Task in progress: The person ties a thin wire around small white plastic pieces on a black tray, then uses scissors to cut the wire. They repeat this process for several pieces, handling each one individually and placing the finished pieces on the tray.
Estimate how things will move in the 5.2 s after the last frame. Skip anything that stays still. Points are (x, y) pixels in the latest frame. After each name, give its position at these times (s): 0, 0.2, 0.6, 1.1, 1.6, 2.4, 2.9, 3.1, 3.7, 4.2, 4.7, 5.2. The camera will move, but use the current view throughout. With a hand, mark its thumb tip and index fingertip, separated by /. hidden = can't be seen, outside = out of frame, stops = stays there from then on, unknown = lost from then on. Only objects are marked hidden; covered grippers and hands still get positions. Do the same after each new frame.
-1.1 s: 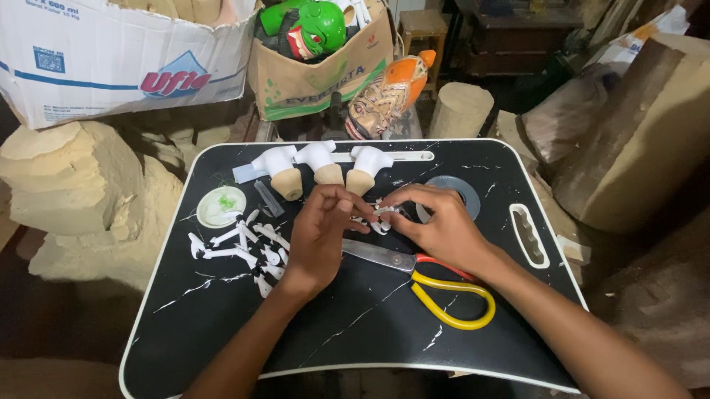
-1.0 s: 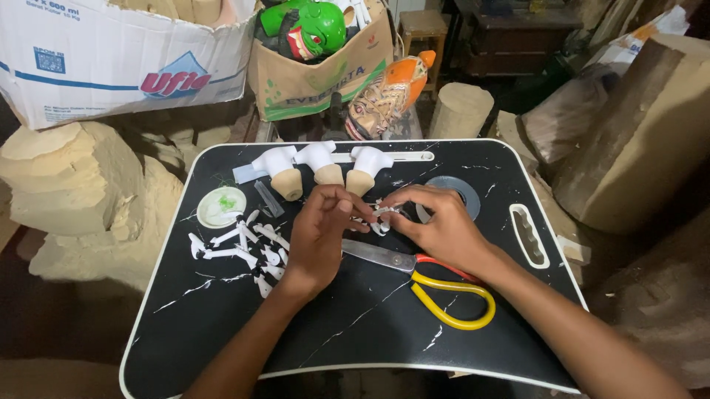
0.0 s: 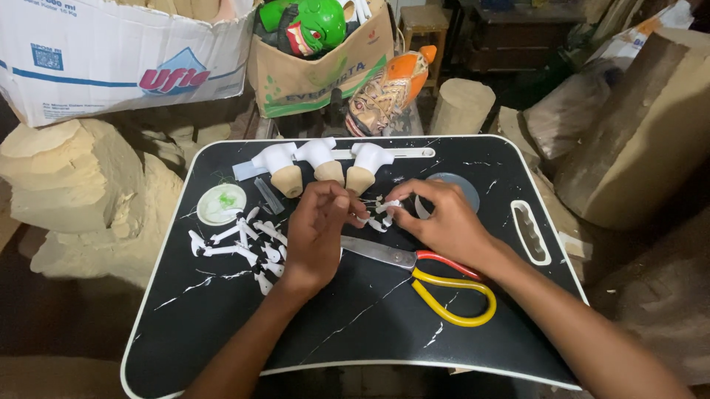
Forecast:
thin wire: (368, 204) (369, 204) (370, 202) (370, 203) (372, 203) (381, 211) stops
left hand: (339, 197)/(344, 196) (344, 200)/(347, 197) (355, 211)/(359, 206) (351, 211)/(357, 209) (358, 216)/(363, 210) (387, 219)/(383, 211) (376, 215)/(377, 214) (389, 216)/(380, 210) (380, 217)/(377, 218) (375, 218)/(372, 221) (376, 222)/(373, 221) (370, 224)/(381, 220)

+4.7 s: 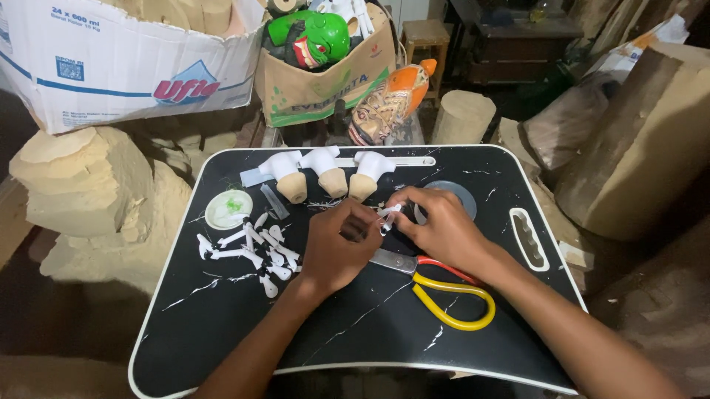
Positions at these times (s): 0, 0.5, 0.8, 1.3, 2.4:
thin wire: (380, 219) (380, 217) (379, 214) (376, 215) (369, 204)
left hand: (377, 226)/(374, 225) (371, 228)/(382, 224) (376, 216)/(382, 210) (376, 216)/(378, 206) (355, 204)/(355, 197)

